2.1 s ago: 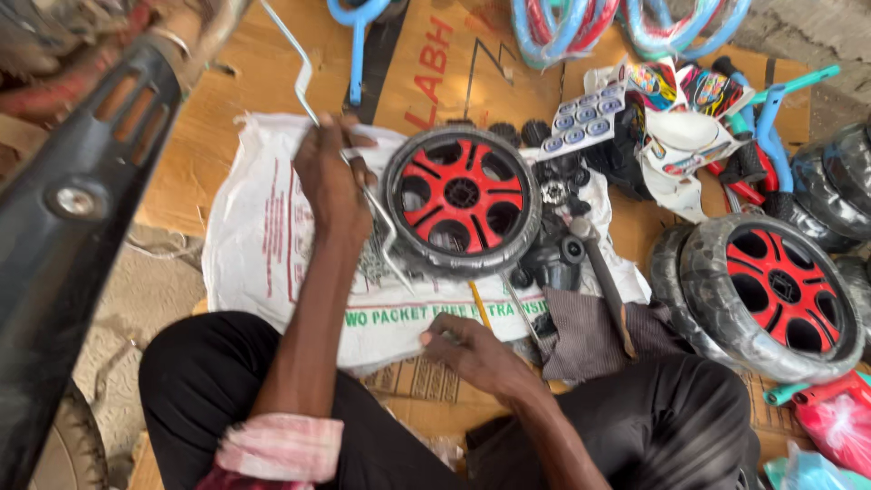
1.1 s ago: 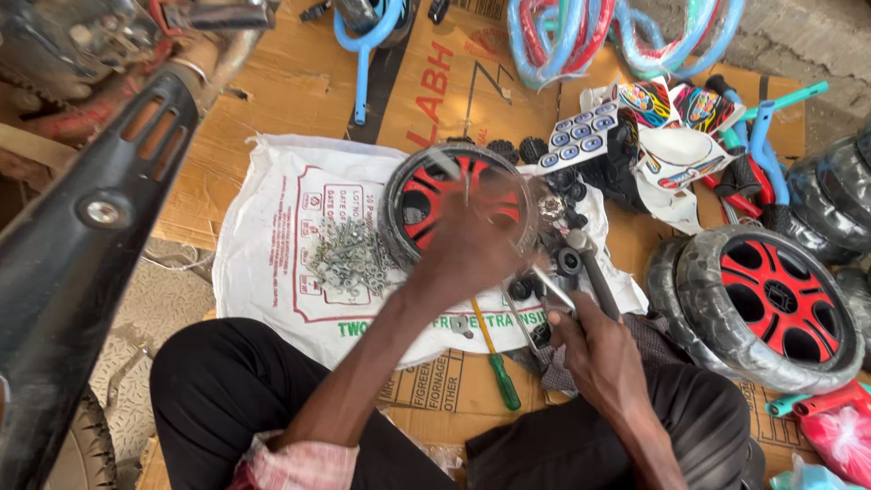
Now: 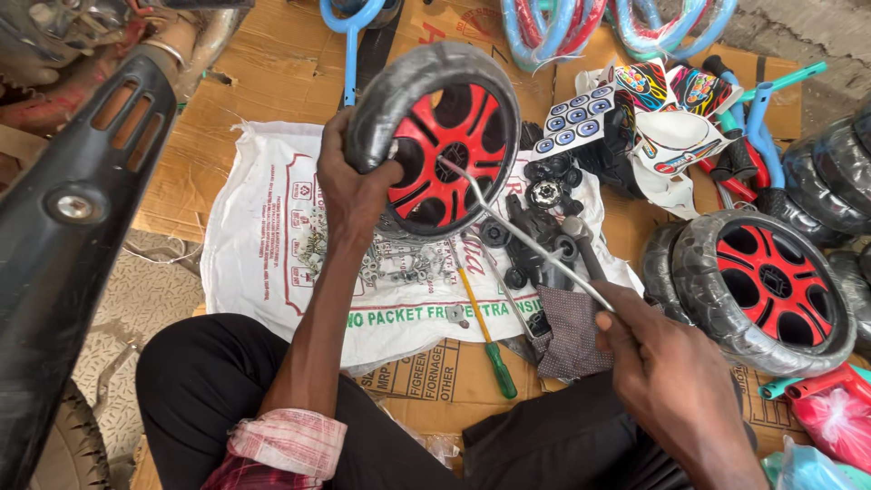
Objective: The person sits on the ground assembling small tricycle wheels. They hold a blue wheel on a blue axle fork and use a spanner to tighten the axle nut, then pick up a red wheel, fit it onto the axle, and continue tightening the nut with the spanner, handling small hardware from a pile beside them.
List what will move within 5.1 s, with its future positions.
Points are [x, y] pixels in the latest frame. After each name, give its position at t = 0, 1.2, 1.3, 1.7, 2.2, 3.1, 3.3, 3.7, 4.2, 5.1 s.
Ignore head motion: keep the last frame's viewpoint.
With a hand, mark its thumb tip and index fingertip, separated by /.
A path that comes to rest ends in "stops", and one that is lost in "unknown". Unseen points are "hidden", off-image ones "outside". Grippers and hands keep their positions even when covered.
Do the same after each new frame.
red and black wheel: [435, 143] [462, 173] [464, 170] [464, 166] [454, 165] [482, 159] [533, 144] [517, 146] [432, 162] [430, 181]
bent metal axle rod: [531, 245] [484, 221] [487, 219] [491, 219] [482, 218] [487, 212] [502, 199] [506, 85] [446, 86] [449, 118]
square metal washer: [455, 313] [455, 313] [455, 313] [455, 313] [455, 313] [455, 313] [455, 313] [455, 313] [470, 253] [519, 56]
left hand: [395, 167]/[363, 111] [409, 205]/[398, 131] [409, 205]/[396, 131] [412, 205]/[399, 130] [406, 202]/[393, 131] [436, 204]/[427, 115] [470, 208]/[495, 102] [521, 45]/[535, 15] [437, 95]/[439, 101] [460, 149]/[441, 135]
right hand: [603, 317]/[601, 287] [494, 248]/[487, 224] [494, 238]/[481, 215] [491, 235]/[484, 219] [474, 223]/[462, 223] [491, 238]/[476, 225] [499, 233]/[487, 216] [486, 216]/[483, 202] [456, 298]/[453, 290] [534, 82]/[538, 74]

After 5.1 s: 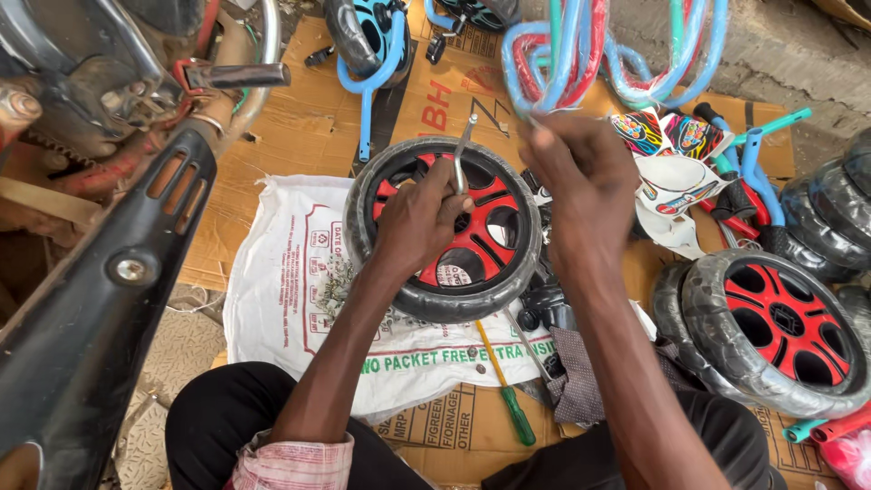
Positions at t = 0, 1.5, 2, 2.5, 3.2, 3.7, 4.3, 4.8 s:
red and black wheel: [444, 229] [433, 226] [441, 231] [446, 232] [452, 232] [457, 234] stops
bent metal axle rod: [460, 170] [434, 169] [452, 174] [465, 176] [473, 172] [480, 178] [486, 177] [487, 179]
square metal washer: [528, 122] hidden hidden [500, 151] [493, 130] [499, 136] [484, 183] [462, 222]
sheet of round blue stickers: hidden [573, 163] [529, 163] stops
left hand: [471, 198]/[453, 186] [442, 194]/[425, 195] [457, 204]/[442, 204] [468, 203]/[444, 203] [474, 200]/[450, 202] [481, 203]/[455, 204] [480, 208]/[460, 206] [409, 188]/[368, 176]
right hand: [541, 140]/[544, 133] [484, 212]/[489, 196] [458, 219]/[449, 199] [509, 145]/[504, 145] [500, 145]/[503, 132] [505, 132]/[508, 120] [485, 167]/[492, 150] [480, 159]/[484, 164]

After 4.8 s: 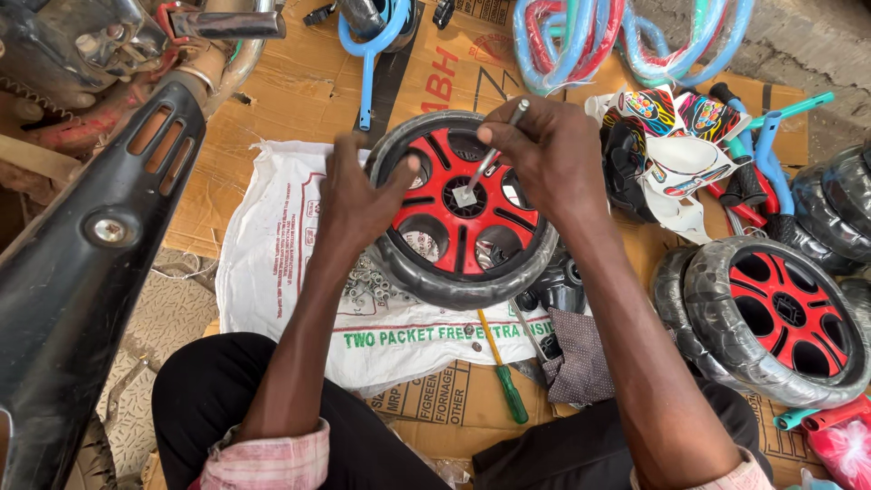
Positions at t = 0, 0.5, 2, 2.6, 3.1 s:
red and black wheel: [463, 210] [459, 206] [436, 194] [450, 199] [455, 204]
bent metal axle rod: [493, 152] [489, 153] [448, 137] [465, 133] [475, 140]
square metal washer: [464, 196] [462, 193] [438, 185] [446, 187] [452, 192]
small round washer: [476, 347] [476, 347] [476, 347] [490, 221] [505, 76]
left hand: [410, 159]/[368, 145] [410, 177]/[385, 170] [403, 169]/[364, 150] [412, 173]/[357, 147] [420, 176]/[374, 157]
right hand: [486, 131]/[490, 136] [479, 188]/[476, 168] [491, 191]/[495, 179] [476, 340]/[468, 329] [513, 80]/[515, 59]

